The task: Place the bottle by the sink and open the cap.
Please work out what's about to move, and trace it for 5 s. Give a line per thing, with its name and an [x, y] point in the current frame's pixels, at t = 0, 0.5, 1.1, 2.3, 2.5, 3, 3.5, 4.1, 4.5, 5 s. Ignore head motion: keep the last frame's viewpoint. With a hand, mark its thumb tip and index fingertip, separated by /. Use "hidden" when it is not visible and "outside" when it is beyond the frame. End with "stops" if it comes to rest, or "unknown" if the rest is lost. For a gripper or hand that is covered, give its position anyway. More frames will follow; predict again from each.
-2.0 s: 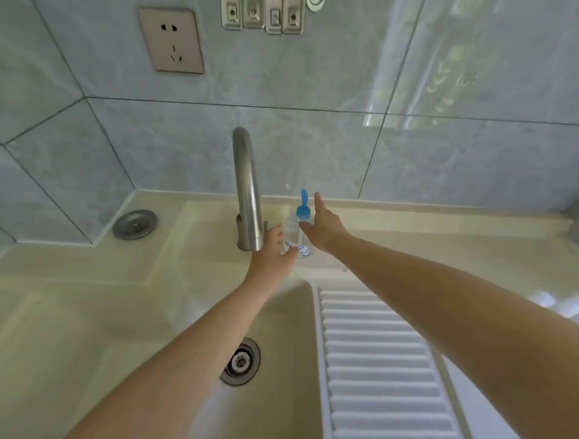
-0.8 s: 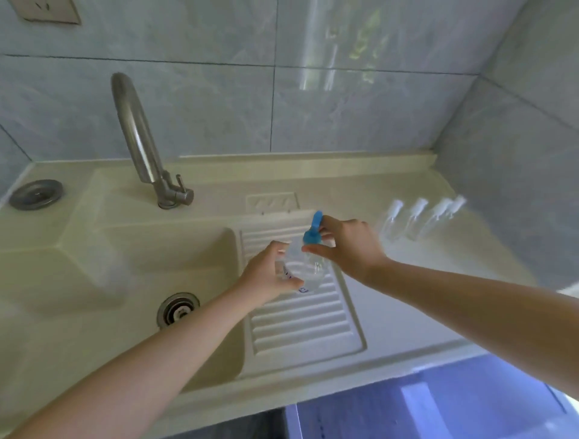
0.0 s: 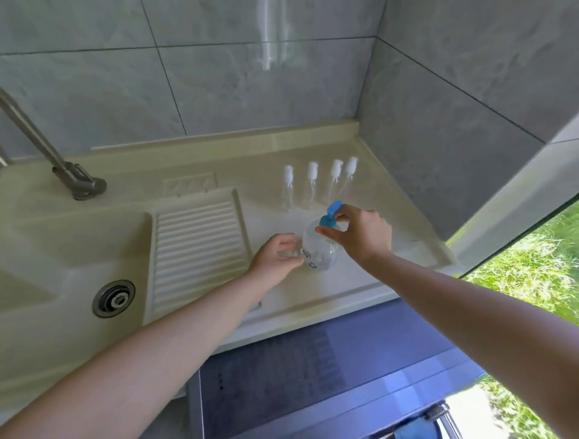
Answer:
small clear bottle: [288, 196] [288, 196] [288, 196] [290, 195] [289, 195] [278, 188] [279, 215] [271, 235] [265, 233] [273, 235]
white pump cap with tube: [289, 175] [289, 175] [289, 175] [291, 174] [291, 174] [276, 160] [301, 173] [280, 189] [275, 184] [283, 184]
left hand: [304, 259]/[296, 237] [314, 252]/[302, 224] [301, 252]/[305, 238] [294, 202]/[283, 189] [294, 197]/[284, 187] [283, 188]/[271, 183] [297, 224]/[272, 215] [275, 230]/[277, 234] [271, 227]/[274, 231] [277, 231]/[279, 232]
right hand: [316, 225]/[331, 215] [319, 227]/[329, 215] [321, 230]/[324, 217] [333, 226]/[330, 203] [333, 227]/[331, 212] [332, 216]/[326, 199] [270, 172]/[304, 186] [276, 190]/[275, 145] [274, 188]/[294, 138] [268, 195]/[298, 143]

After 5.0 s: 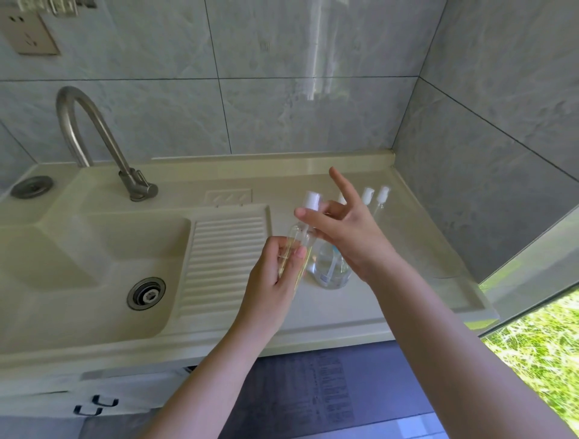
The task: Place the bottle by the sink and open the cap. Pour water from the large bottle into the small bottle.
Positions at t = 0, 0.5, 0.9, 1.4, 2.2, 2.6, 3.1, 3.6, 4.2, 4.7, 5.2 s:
small clear bottle: [297, 250] [296, 249] [302, 257] [308, 274] [304, 275] [297, 277] [290, 275] [298, 261] [303, 253] stops
white pump cap with tube: [311, 204] [311, 201] [388, 167] [391, 273] hidden hidden hidden [372, 288] stops
left hand: [302, 246]/[303, 248] [302, 246]/[303, 248] [312, 256]/[304, 252] [314, 281]/[302, 271] [310, 279]/[298, 268] [302, 281]/[291, 270] [296, 277]/[283, 269] [309, 271]/[302, 253] [315, 264]/[309, 245] stops
right hand: [297, 213]/[330, 169] [303, 209]/[319, 170] [378, 169]/[396, 148] [386, 273]/[390, 266] [369, 276]/[373, 255] [334, 273]/[347, 230] [323, 274]/[337, 245] [353, 212]/[335, 219] [324, 203]/[316, 232] [328, 219]/[324, 232] [325, 210]/[322, 227]

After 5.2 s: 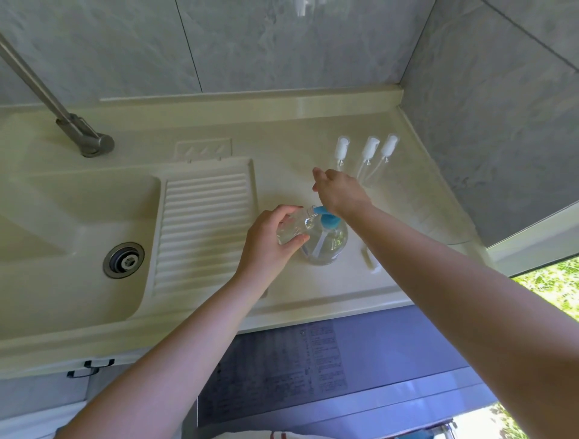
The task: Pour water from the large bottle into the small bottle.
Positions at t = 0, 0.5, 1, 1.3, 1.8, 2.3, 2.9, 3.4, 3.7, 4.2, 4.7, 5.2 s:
right hand: [319, 168]/[316, 188] [323, 175]/[318, 188] [324, 172]/[324, 186] [323, 170]/[324, 184] [323, 169]/[318, 183] [315, 169]/[317, 184] [320, 168]/[320, 179] [319, 171]/[316, 179] [317, 167]/[315, 178] [319, 166]/[317, 175] [315, 166]/[315, 172] [322, 164]/[322, 168]

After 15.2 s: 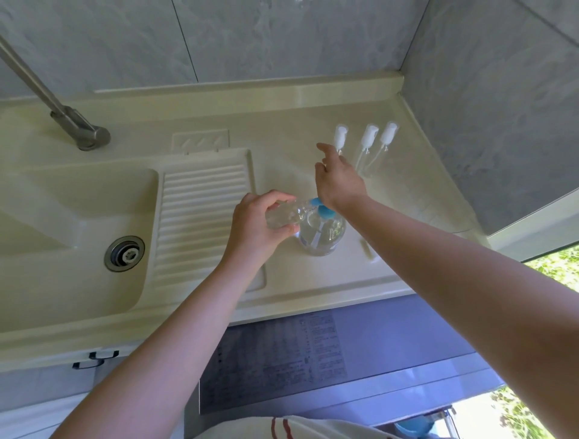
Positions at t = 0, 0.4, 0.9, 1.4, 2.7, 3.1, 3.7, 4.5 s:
right hand: [322, 163]/[321, 144] [320, 157]/[319, 142] [317, 160]/[317, 146] [311, 149]/[319, 138] [312, 156]/[317, 145] [313, 158]/[321, 148] [317, 158]/[323, 146] [318, 166]/[315, 150]

